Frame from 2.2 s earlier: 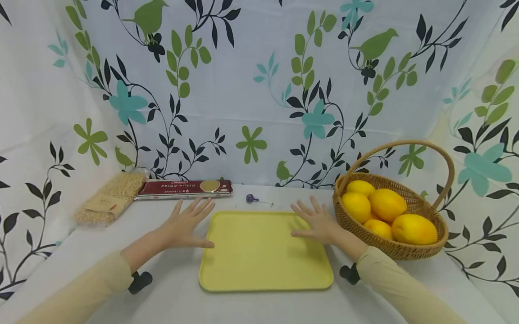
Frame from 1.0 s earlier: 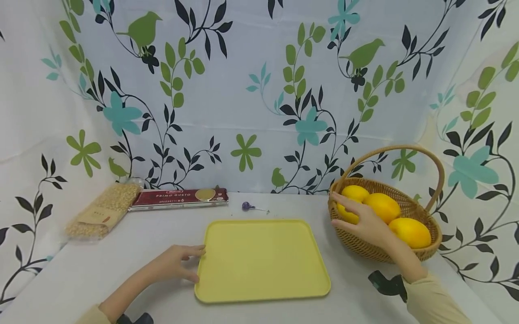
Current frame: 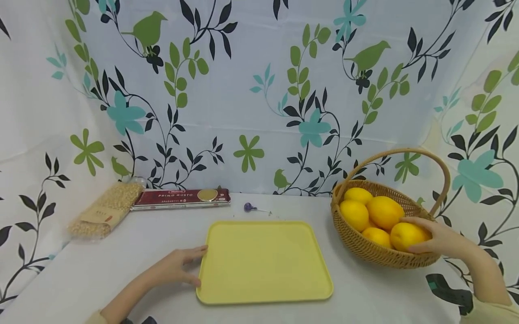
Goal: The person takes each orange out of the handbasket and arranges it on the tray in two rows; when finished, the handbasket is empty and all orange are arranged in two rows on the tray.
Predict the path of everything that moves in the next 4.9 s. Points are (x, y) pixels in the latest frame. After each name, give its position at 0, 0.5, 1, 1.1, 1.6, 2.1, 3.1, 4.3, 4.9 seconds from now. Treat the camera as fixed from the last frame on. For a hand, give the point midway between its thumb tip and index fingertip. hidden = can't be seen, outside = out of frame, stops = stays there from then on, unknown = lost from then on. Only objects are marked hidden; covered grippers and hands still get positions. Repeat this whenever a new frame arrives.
orange: (410, 238) (410, 238) (417, 231) (420, 228) (430, 221) (408, 216) (363, 206) (259, 206) (244, 206)
right hand: (398, 232) (400, 232) (410, 219) (415, 213) (435, 205) unknown

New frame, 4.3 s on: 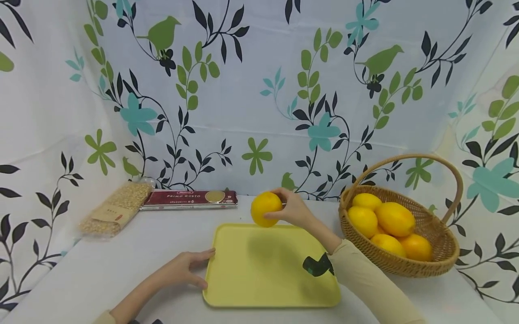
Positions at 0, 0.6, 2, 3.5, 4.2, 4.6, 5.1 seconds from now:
orange: (267, 209) (252, 209) (233, 225) stops
right hand: (262, 204) (248, 204) (228, 218) (236, 207) (276, 184) (316, 178) (362, 178)

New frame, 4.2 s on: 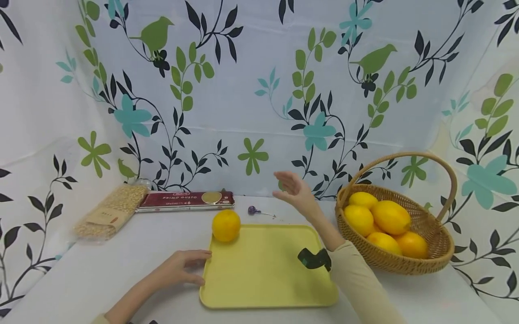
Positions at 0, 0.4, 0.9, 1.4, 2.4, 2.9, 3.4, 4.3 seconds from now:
orange: (391, 218) (391, 218) (391, 218) (391, 218) (391, 212) (391, 210) (393, 204) (330, 200)
right hand: (271, 184) (311, 178) (357, 178) (376, 181) unknown

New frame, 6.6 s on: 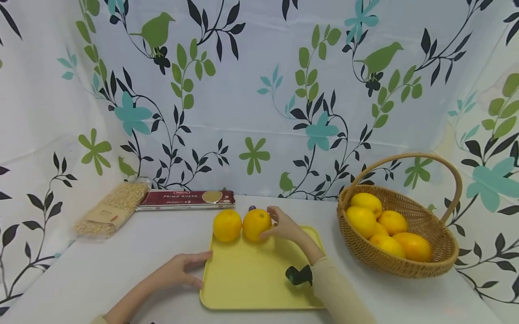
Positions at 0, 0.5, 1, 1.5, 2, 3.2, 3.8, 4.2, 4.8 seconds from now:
orange: (361, 221) (361, 221) (361, 221) (361, 221) (361, 220) (367, 218) (371, 215) (358, 213) (321, 219)
right hand: (259, 219) (288, 201) (336, 191) (357, 198) (356, 210) (362, 213) (369, 208) (357, 207) (320, 213)

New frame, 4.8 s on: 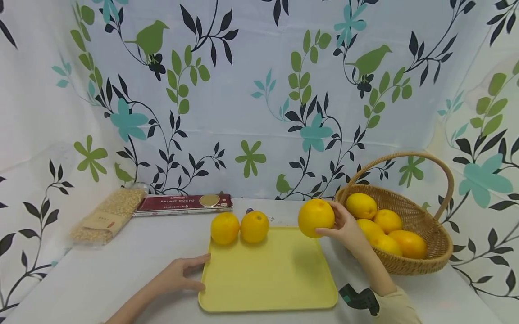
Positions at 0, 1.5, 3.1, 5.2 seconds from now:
orange: (316, 219) (282, 229) stops
right hand: (315, 213) (282, 223) (343, 187) (354, 199)

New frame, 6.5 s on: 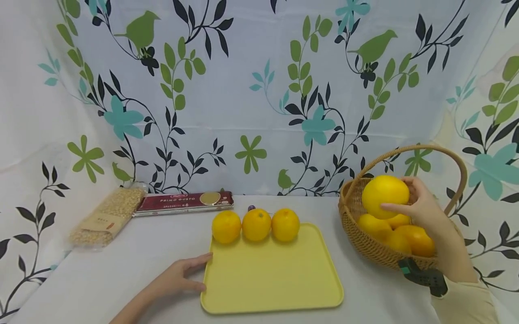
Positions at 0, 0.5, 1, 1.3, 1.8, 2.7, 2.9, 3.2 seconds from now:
orange: (385, 197) (341, 209) (322, 219) (317, 226) (313, 226) stops
right hand: (384, 190) (340, 206) (317, 217) (312, 223) (309, 223) (311, 220) (313, 220) (316, 218)

